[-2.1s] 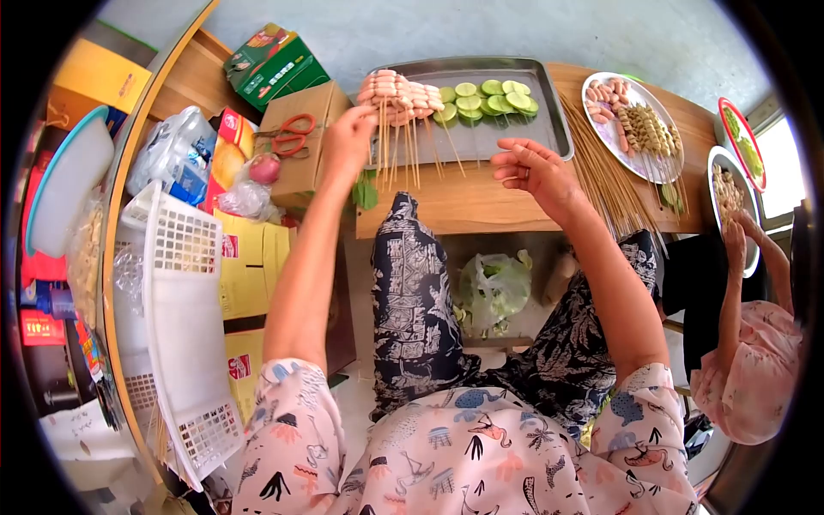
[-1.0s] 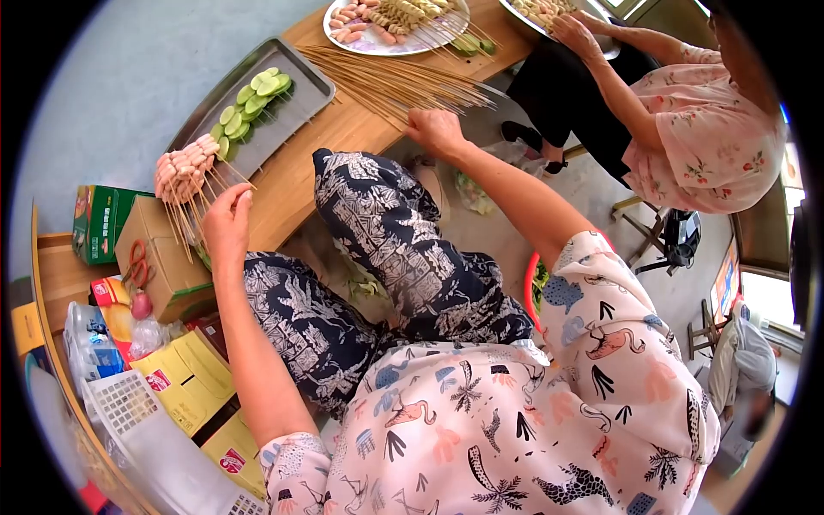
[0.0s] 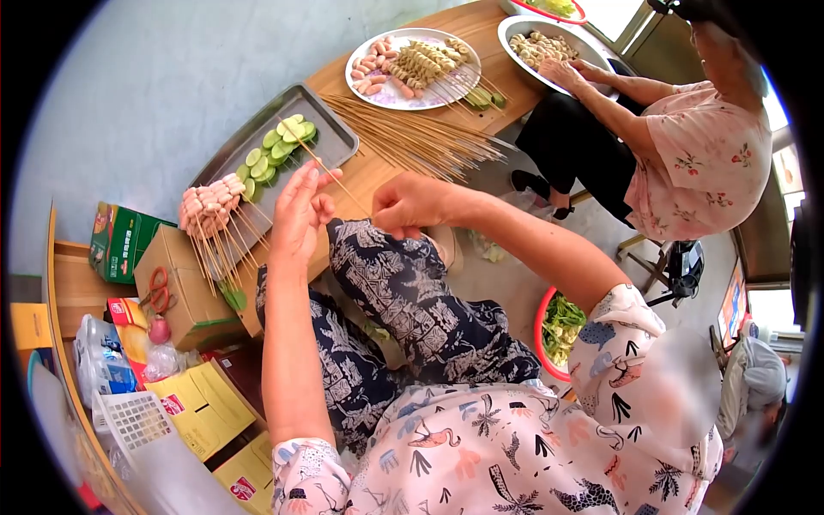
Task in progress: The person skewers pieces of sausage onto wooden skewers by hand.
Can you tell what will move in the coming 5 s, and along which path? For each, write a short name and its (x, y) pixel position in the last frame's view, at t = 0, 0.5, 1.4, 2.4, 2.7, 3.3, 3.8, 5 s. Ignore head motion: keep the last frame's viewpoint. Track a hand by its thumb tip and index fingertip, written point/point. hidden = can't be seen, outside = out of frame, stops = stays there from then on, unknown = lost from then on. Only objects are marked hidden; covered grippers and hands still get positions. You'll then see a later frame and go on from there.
wooden skewer: (327, 169) (262, 202) (266, 197) (268, 218) (281, 220) (283, 220) hidden (282, 222)
left hand: (313, 173)/(321, 167) (252, 195)/(259, 187) (269, 200)/(279, 193) (267, 224)/(282, 220) (279, 228)/(295, 229) (283, 227)/(298, 228) unknown
right hand: (377, 221)/(385, 229) (393, 127)/(391, 116) (394, 95)/(393, 85) (299, 117)/(296, 106) (299, 107)/(295, 100) (298, 105)/(290, 100) (296, 108)/(288, 98) (296, 101)/(282, 107)

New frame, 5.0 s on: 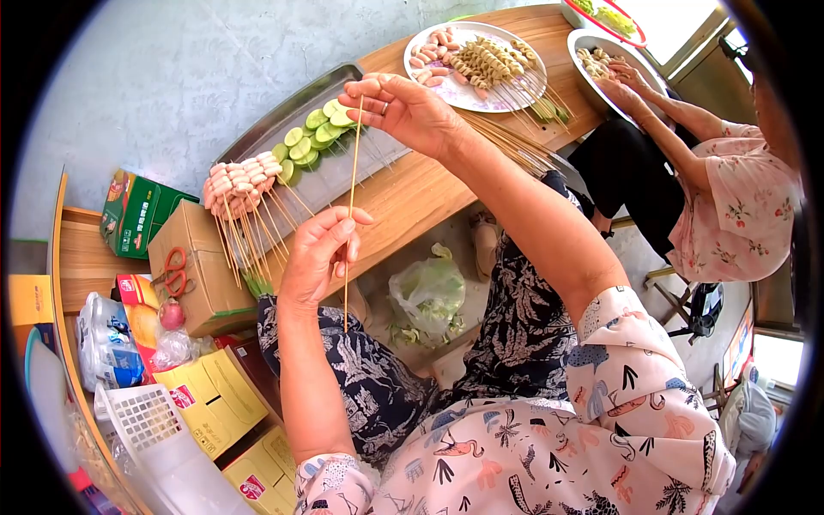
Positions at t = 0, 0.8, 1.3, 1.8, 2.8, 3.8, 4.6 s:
wooden skewer: (352, 214) (347, 216) (350, 208) (356, 212) (340, 187) (360, 190) hidden
small pink sausage: (362, 88) (359, 94) (357, 89) (365, 93) (338, 144) (361, 147) hidden
small pink sausage: hidden hidden hidden hidden hidden (427, 82) (409, 87)
left hand: (351, 219)/(366, 220) (347, 221)/(362, 222) (352, 213)/(365, 212) (358, 214)/(371, 212) (344, 198)/(358, 194) (361, 199)/(376, 199) unknown
right hand: (384, 76)/(364, 81) (381, 80)/(356, 89) (379, 74)/(349, 85) (375, 86)/(352, 97) (427, 98)/(420, 96) (418, 68)/(417, 67) (417, 80)/(408, 77)

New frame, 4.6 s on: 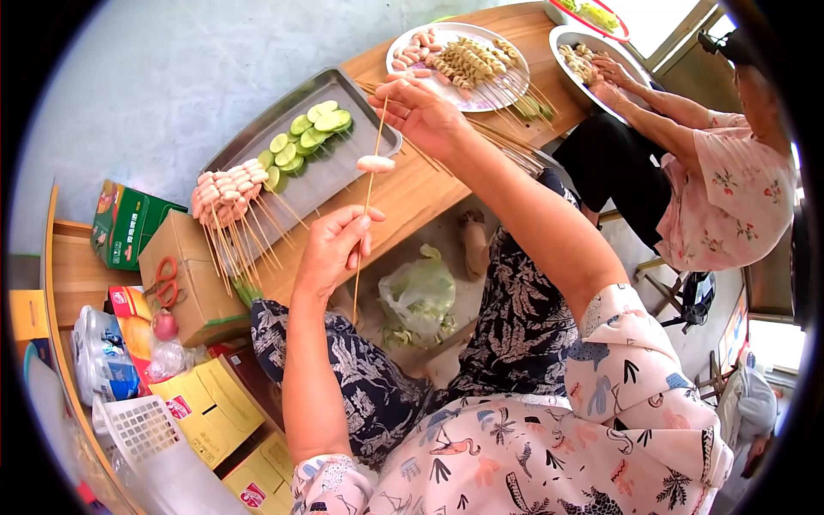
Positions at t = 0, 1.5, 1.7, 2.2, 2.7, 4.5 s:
wooden skewer: hidden (360, 214) (360, 213) (358, 209) (357, 205) (342, 186)
small pink sausage: hidden (366, 162) (366, 161) (364, 159) (361, 157) (340, 149)
small pink sausage: (391, 89) (371, 95) (370, 97) (371, 98) (357, 123) (335, 132)
right hand: (399, 82)/(391, 79) (384, 90)/(371, 83) (384, 88)/(369, 85) (386, 86)/(359, 94) (371, 109)/(347, 116) (408, 81)/(415, 84)

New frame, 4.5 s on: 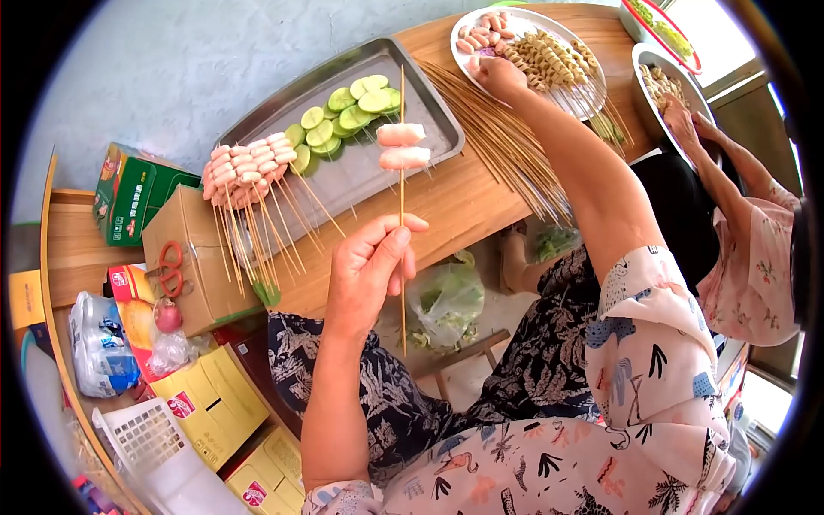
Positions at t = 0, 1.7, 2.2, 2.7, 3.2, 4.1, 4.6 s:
wooden skewer: (402, 210) (434, 245) (434, 244) (432, 245) (429, 247) (428, 247) (423, 237)
small pink sausage: (404, 158) (453, 185) (452, 185) (450, 183) (446, 182) (446, 182) (436, 177)
small pink sausage: (400, 134) (456, 160) (455, 159) (453, 157) (448, 158) (446, 157) (439, 152)
small pink sausage: (475, 63) hidden (474, 76) (469, 80) (460, 86) (458, 92) (445, 120)
left hand: (404, 231)/(422, 228) (435, 257)/(450, 256) (435, 256)/(448, 256) (435, 255)/(447, 254) (430, 255)/(445, 254) (431, 253)/(446, 252) (424, 248)/(440, 248)

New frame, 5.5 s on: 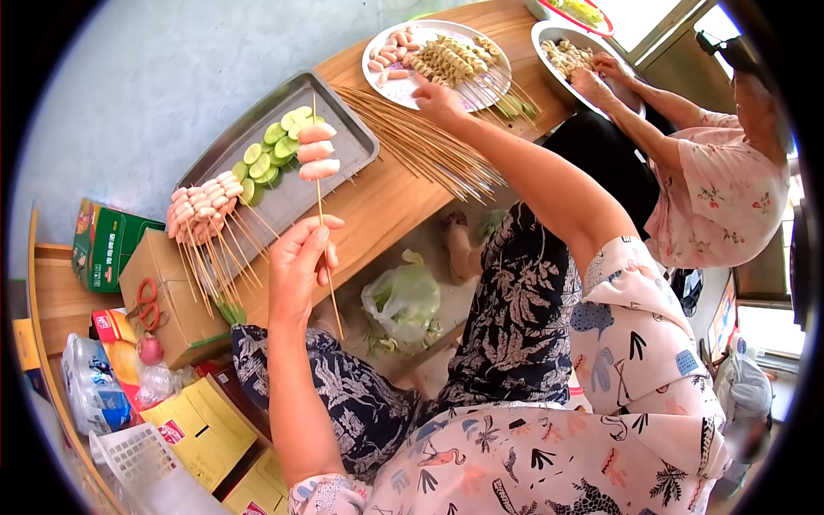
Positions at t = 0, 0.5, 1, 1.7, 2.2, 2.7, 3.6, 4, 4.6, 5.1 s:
wooden skewer: (321, 215) (327, 211) (329, 218) (336, 225) (341, 230) stops
small pink sausage: (319, 169) (327, 168) (328, 169) (340, 175) (348, 179) stops
small pink sausage: (315, 151) (323, 150) (325, 151) (337, 156) (346, 160) stops
small pink sausage: (317, 133) (325, 133) (325, 136) (340, 139) (351, 141) stops
small pink sausage: (439, 86) (438, 83) (429, 95) (372, 97) (368, 93) (365, 92) (362, 94) (361, 94) (359, 94) (351, 101)
right hand: (418, 100)/(414, 93) (437, 95)/(434, 87) (416, 87)/(416, 85) (380, 102)/(372, 83) (374, 98)/(358, 82) (379, 85)/(362, 78) (380, 86)/(355, 87) (379, 86)/(354, 84) (376, 79)/(350, 81) (365, 87)/(340, 87)

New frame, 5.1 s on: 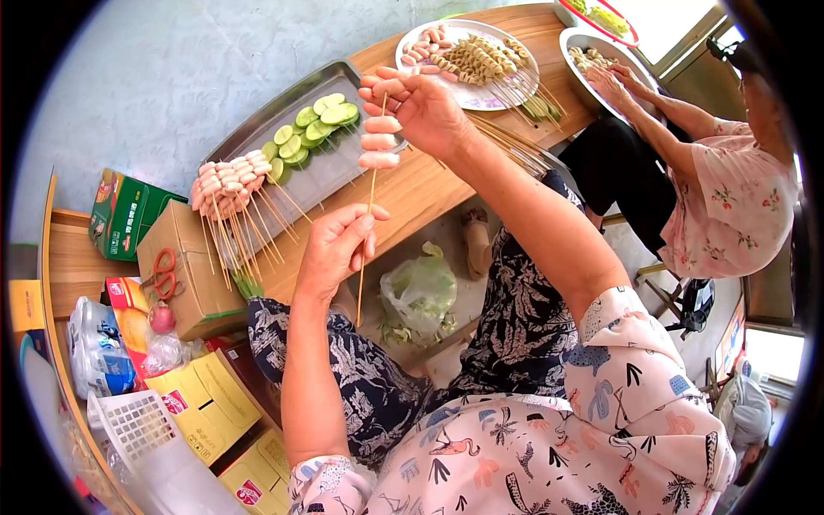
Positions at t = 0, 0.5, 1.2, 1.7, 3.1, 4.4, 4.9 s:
wooden skewer: (371, 209) (367, 207) (367, 212) (367, 213) (367, 215) (357, 217) (355, 218)
small pink sausage: (382, 125) (383, 125) (383, 129) (382, 130) (381, 136) (368, 133) (372, 138)
small pink sausage: (388, 88) (393, 86) (395, 92) (390, 94) (392, 95) (376, 99) (380, 104)
left hand: (372, 215)/(386, 219) (367, 215)/(382, 217) (366, 219)/(381, 221) (368, 218)/(382, 221) (368, 221)/(380, 224) (359, 220)/(374, 222) (355, 222)/(368, 224)
right hand: (403, 75)/(378, 73) (403, 70)/(378, 70) (403, 67)/(382, 66) (399, 77)/(375, 78) (400, 82)/(377, 79) (381, 90)/(361, 101) (379, 95)/(366, 105)

